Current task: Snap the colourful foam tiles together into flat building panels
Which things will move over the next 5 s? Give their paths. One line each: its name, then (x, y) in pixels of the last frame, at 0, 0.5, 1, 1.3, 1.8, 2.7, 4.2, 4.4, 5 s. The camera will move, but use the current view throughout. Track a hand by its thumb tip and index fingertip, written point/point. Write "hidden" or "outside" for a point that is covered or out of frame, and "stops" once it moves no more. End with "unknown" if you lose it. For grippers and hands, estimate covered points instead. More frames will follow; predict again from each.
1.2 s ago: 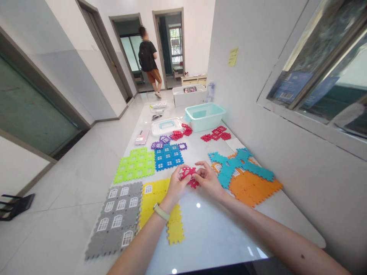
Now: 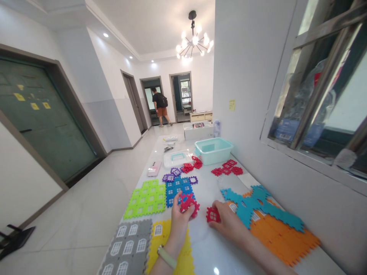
red house-shaped tile panel: (188, 205) (191, 204) (192, 208) (193, 207) (196, 211) (197, 214) (211, 224) (212, 223) (205, 219)
red square window tile: (213, 215) (208, 219) (208, 219) (207, 219) (208, 226) (208, 232) (217, 245) (220, 244) (211, 235)
left hand: (194, 203)/(180, 191) (196, 204)/(185, 193) (198, 206)/(188, 196) (190, 202)/(186, 195) (195, 205)/(186, 192) (196, 208)/(191, 196) (226, 246)/(218, 218) (231, 251)/(221, 223) (218, 242)/(209, 213)
right hand: (212, 220)/(214, 216) (205, 214)/(208, 210) (204, 213)/(209, 210) (203, 217)/(205, 212) (202, 216)/(207, 225) (203, 215)/(204, 219) (210, 193)/(207, 192) (194, 176)/(190, 174) (196, 171)/(195, 171)

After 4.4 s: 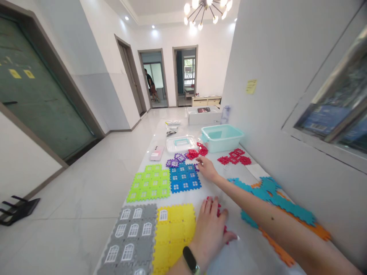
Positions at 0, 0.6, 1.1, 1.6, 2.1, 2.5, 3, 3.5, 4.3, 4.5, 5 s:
red house-shaped tile panel: (217, 209) (211, 205) (208, 204) (208, 205) (209, 204) (209, 206) (210, 206) (211, 205) (212, 194) stops
red square window tile: (224, 228) (214, 220) (214, 222) (213, 224) (214, 225) (214, 226) (215, 226) (215, 226) (219, 209) stops
red square window tile: hidden (201, 153) (224, 210) (223, 206) (222, 207) (226, 210) (225, 212) (223, 210) (224, 199) (225, 196) hidden
left hand: (238, 238)/(228, 211) (226, 230)/(215, 201) (215, 222)/(213, 201) (217, 226)/(213, 208) (217, 227)/(213, 209) (218, 226)/(215, 210) (218, 228)/(216, 208) (217, 227)/(216, 210) (197, 199)/(200, 191) (195, 191)/(196, 179) (195, 158)/(196, 149)
right hand: (200, 163)/(195, 160) (203, 158)/(201, 158) (226, 218)/(223, 214) (224, 214)/(218, 212) (223, 213)/(218, 216) (228, 217)/(223, 213) (227, 220)/(218, 214) (226, 219)/(218, 219) (230, 206)/(223, 205) (230, 201)/(223, 200) (230, 205)/(222, 201)

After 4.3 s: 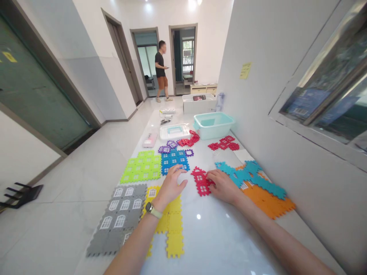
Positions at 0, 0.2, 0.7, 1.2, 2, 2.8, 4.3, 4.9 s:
red square window tile: hidden hidden (188, 143) (183, 141) (190, 186) (189, 184) (189, 180) (188, 181)
left hand: (184, 181)/(187, 173) (183, 174)/(184, 163) (186, 146)/(188, 137) (183, 144)/(185, 137) (192, 193)/(193, 186) (192, 189)/(194, 182) (190, 187)/(194, 184) (190, 187)/(193, 179)
right hand: (214, 186)/(208, 185) (214, 182)/(208, 181) (214, 185)/(208, 182) (214, 185)/(208, 182) (216, 187)/(208, 184) (212, 187)/(206, 184) (213, 186)/(206, 188) (204, 197)/(205, 186)

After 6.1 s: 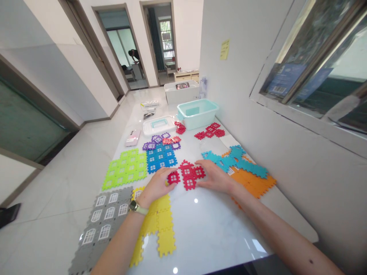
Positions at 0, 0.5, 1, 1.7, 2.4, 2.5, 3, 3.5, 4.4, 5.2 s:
red square window tile: (173, 178) (173, 178) (173, 175) (175, 176) (173, 180) (174, 181) (166, 175) (174, 178) (176, 176) (178, 177)
left hand: (175, 183)/(178, 170) (175, 183)/(180, 174) (175, 179)/(178, 171) (176, 181)/(178, 173) (172, 170)/(173, 176) (172, 171)/(173, 176) (172, 176)/(165, 176) (168, 179)/(174, 178) (179, 181)/(182, 176) (180, 182)/(184, 179)
right hand: (197, 183)/(194, 167) (200, 177)/(194, 172) (199, 177)/(194, 171) (199, 177)/(194, 173) stops

